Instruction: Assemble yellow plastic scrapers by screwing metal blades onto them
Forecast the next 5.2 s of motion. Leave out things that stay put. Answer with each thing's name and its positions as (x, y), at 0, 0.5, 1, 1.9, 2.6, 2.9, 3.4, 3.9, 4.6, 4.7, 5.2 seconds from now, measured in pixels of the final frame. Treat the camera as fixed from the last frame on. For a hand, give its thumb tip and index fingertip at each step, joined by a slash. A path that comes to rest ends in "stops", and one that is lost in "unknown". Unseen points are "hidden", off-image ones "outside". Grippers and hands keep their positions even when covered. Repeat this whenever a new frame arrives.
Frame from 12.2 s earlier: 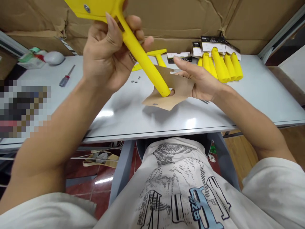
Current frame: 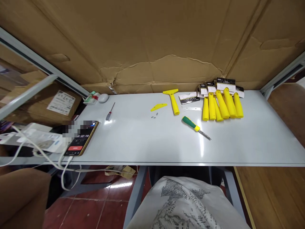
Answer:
yellow scraper handle body: (173, 101) (173, 101) (176, 101) (175, 118) (172, 129) stops
green and yellow screwdriver: (195, 127) (195, 127) (195, 127) (213, 99) (198, 123) (200, 125) (199, 130) stops
metal scraper blade: (192, 108) (192, 108) (192, 108) (192, 108) (192, 108) (192, 108) (189, 107) (190, 99) (189, 117) (189, 118) (188, 121)

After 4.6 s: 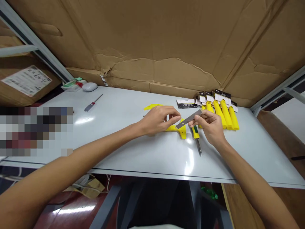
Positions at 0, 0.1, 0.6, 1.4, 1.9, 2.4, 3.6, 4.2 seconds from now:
metal scraper blade: (189, 119) (189, 120) (186, 123) (189, 122) (187, 123) (190, 118) (188, 122) (190, 125)
left hand: (180, 117)/(179, 121) (184, 119)/(182, 123) (180, 129)/(178, 132) (182, 125)/(175, 122) (179, 123)/(175, 123) (175, 128)/(176, 117) (173, 127)/(175, 125) (175, 129)/(177, 128)
right hand: (193, 116)/(195, 120) (192, 117)/(194, 119) (186, 123)/(187, 126) (191, 122)/(196, 124) (192, 122)/(195, 116) (187, 123)/(192, 111) (187, 125)/(189, 117) (183, 127)/(192, 116)

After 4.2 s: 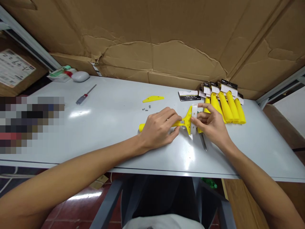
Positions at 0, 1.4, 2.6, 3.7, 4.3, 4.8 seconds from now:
yellow scraper handle body: (175, 124) (176, 123) (171, 132) stops
metal scraper blade: (194, 119) (194, 119) (194, 119) (188, 125) stops
yellow plastic clamp plate: (153, 99) (153, 99) (154, 98) (181, 123) (187, 154) (184, 136)
left hand: (177, 123)/(180, 122) (178, 121)/(179, 121) (151, 101)/(154, 95) (184, 123)/(182, 109) (184, 122)/(186, 117) (183, 202)/(195, 200)
right hand: (187, 120)/(196, 109) (187, 118)/(193, 113) (187, 118)/(194, 114) (180, 124)/(187, 120) (180, 126)/(190, 117) (181, 125)/(185, 124)

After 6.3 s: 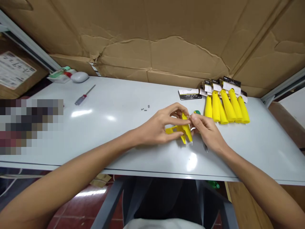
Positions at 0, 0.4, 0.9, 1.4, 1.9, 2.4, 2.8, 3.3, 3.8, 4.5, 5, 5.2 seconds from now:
metal scraper blade: (189, 132) (189, 135) (190, 134) (191, 123) (193, 123) (190, 120) (189, 123) (190, 122) (190, 122) (190, 121) (192, 120) (191, 118)
yellow plastic clamp plate: (187, 128) (190, 126) (185, 125) (187, 123) (188, 124) (185, 121) (184, 123) (184, 122) (184, 122) (184, 121) (185, 120) (183, 118)
left hand: (183, 131)/(195, 130) (181, 125)/(196, 116) (184, 133)/(188, 112) (184, 130)/(190, 109) (187, 130)/(189, 112) (187, 127)/(183, 114) (189, 127)/(187, 123) (191, 126)/(187, 123) (192, 126)/(188, 123) (190, 124)/(187, 123) (190, 125)/(188, 120) (190, 121)/(187, 116)
right hand: (189, 114)/(184, 128) (180, 125)/(183, 122) (176, 127)/(184, 124) (177, 127)/(193, 121) (177, 129)/(189, 121) (180, 129)/(184, 120) (181, 123)/(186, 121) (184, 120)/(190, 124) (181, 124)/(187, 124) (185, 119)/(191, 123) (186, 118)/(192, 122) (188, 118)/(194, 121)

